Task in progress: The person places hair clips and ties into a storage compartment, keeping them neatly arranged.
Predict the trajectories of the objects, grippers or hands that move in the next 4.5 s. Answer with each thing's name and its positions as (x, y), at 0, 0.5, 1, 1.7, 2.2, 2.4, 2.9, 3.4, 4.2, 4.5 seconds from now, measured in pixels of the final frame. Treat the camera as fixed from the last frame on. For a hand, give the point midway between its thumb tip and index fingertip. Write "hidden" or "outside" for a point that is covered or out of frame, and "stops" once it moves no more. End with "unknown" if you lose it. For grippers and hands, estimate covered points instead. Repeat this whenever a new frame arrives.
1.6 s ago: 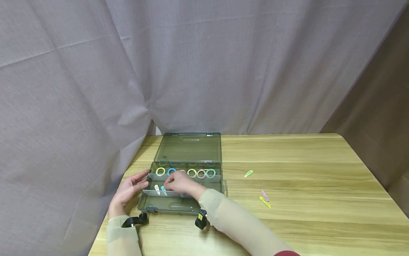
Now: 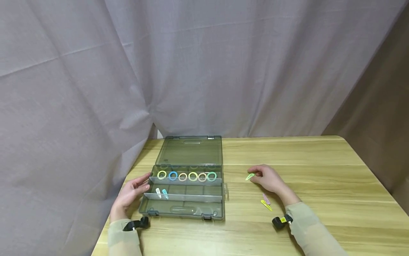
green hair clip: (250, 176) (250, 176) (251, 176) (251, 177) (253, 177) (254, 176) (254, 175) (255, 173) (232, 176) hidden
right hand: (255, 174) (255, 176) (256, 177) (257, 178) (257, 178) (257, 178) (258, 177) (258, 171) (238, 174) unknown

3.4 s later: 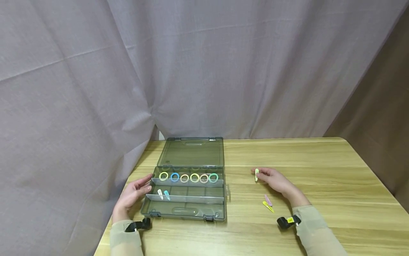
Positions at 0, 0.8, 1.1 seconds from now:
green hair clip: (257, 174) (233, 177) hidden
right hand: (259, 172) (240, 176) unknown

